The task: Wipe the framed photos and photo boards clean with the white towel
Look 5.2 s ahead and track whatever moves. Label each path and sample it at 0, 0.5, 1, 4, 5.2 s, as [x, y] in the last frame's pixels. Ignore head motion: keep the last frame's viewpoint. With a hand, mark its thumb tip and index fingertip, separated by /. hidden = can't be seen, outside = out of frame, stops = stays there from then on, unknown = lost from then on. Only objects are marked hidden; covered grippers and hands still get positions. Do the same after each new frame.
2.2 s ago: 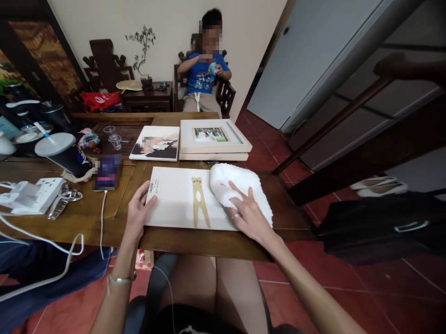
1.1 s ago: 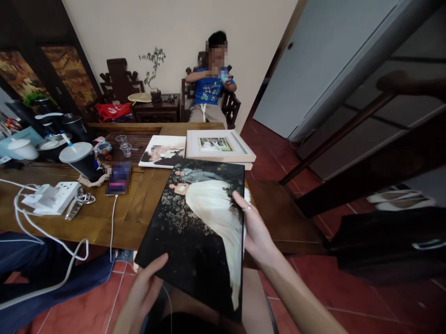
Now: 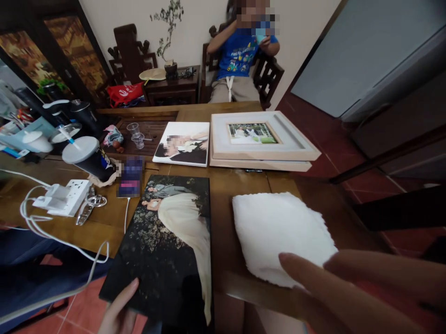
large dark wedding photo board with white back: hidden [164, 231] [164, 210] hidden [183, 169]
white towel: [280, 235] [280, 235] [280, 235] [295, 238] [309, 273]
small white wedding photo board: [183, 143] [182, 143] [175, 138] [190, 145] [190, 145]
framed photo of wedding couple on green lawn: [255, 134] [255, 134] [255, 134] [182, 235] [157, 271]

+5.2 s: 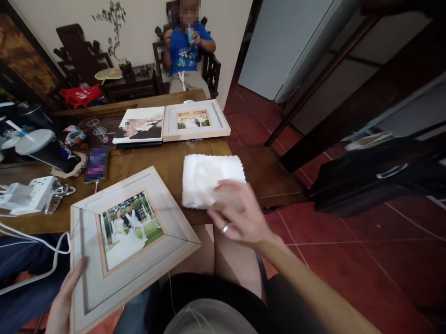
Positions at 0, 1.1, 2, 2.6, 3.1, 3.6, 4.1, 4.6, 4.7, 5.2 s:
white towel: [213, 180] [311, 123] [207, 124] [224, 140] [234, 176] [233, 181] [217, 149] [227, 199] [222, 201] [204, 148]
framed photo of wedding couple on green lawn: [130, 230] [185, 187] [187, 177] stops
left hand: [87, 263]/[92, 254] [155, 195]/[150, 194] [156, 183]/[167, 172] [153, 185]/[165, 170] [157, 180]/[165, 173] [154, 183]/[164, 172] stops
right hand: [214, 207]/[206, 204] [274, 157]/[268, 141] [207, 154]/[188, 146] [224, 155]/[204, 156] [247, 200]/[216, 193] [239, 205]/[211, 200] [218, 170]/[197, 160] [231, 226]/[200, 223] [226, 228]/[196, 222] [208, 168]/[188, 165]

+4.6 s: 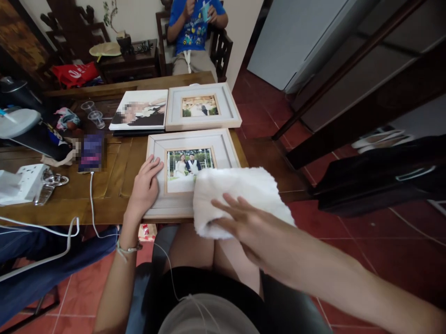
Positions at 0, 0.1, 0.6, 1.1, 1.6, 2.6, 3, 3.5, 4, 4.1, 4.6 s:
white towel: [238, 199] [233, 201] [213, 140] [215, 179] [214, 163] [237, 184] [200, 188] [222, 188] [270, 184] [264, 168] [174, 138]
right hand: [241, 229]/[206, 223] [235, 231]/[201, 223] [216, 161]/[192, 158] [218, 206]/[189, 198] [213, 189]/[188, 184] [233, 213]/[210, 214] [191, 216]/[181, 217] [205, 216]/[195, 216] [262, 209]/[243, 212] [258, 193]/[236, 193] [176, 154]/[160, 156]

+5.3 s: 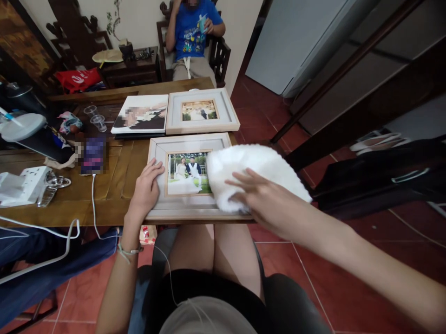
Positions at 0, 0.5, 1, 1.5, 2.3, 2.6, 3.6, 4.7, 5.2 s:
white towel: [253, 176] [234, 135] [251, 193] [225, 164] [212, 148] [214, 205] [230, 185] [198, 190] [246, 151]
left hand: [154, 178]/[167, 170] [154, 177]/[167, 171] [155, 179]/[167, 166] [155, 178]/[166, 165] [159, 176]/[166, 166] [159, 176]/[166, 166] [160, 174]/[162, 161] [159, 176]/[168, 168] [158, 178]/[169, 167]
right hand: [249, 200]/[228, 200] [232, 157]/[214, 153] [259, 215]/[224, 213] [220, 187]/[204, 183] [208, 171]/[188, 167] [216, 235]/[189, 239] [218, 213]/[204, 218] [187, 218]/[179, 219] [253, 175]/[230, 178]

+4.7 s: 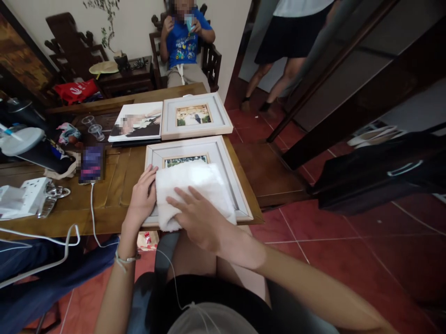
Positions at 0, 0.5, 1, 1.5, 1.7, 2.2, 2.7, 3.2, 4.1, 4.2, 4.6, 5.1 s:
white towel: [194, 194] [239, 153] [169, 139] [231, 141] [243, 176] [217, 132] [230, 193] [217, 154] [207, 153] [211, 174] [205, 182] [201, 182]
right hand: [185, 222]/[177, 224] [248, 177]/[226, 180] [176, 157]/[159, 161] [234, 160]/[213, 162] [248, 202]/[220, 203] [216, 154]/[199, 147] [237, 221]/[209, 215] [210, 171]/[196, 166] [200, 175]/[184, 172] [205, 195]/[187, 194] [202, 203]/[183, 200] [198, 203]/[178, 204]

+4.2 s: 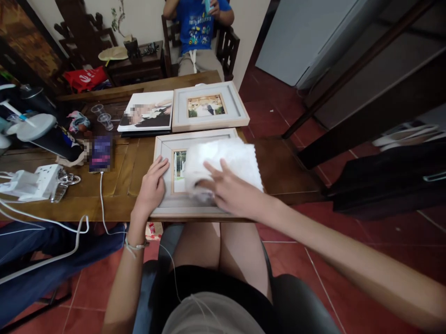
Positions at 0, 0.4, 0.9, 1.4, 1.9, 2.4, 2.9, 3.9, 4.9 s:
white towel: [223, 168] [216, 176] [212, 176] [197, 144] [199, 186] [191, 156] [197, 134] [237, 138] [265, 197]
left hand: [162, 176]/[174, 163] [163, 176]/[175, 164] [163, 175]/[175, 163] [165, 171]/[166, 152] [162, 169]/[166, 155] [163, 171]/[160, 150] [162, 175]/[172, 165] [161, 179]/[176, 166] [167, 174]/[174, 163]
right hand: [216, 190]/[196, 187] [212, 197]/[192, 193] [208, 198]/[186, 198] [188, 166]/[174, 166] [192, 210]/[176, 213] [179, 178]/[169, 179] [190, 152]/[178, 153] [232, 160]/[215, 158] [248, 225]/[226, 222]

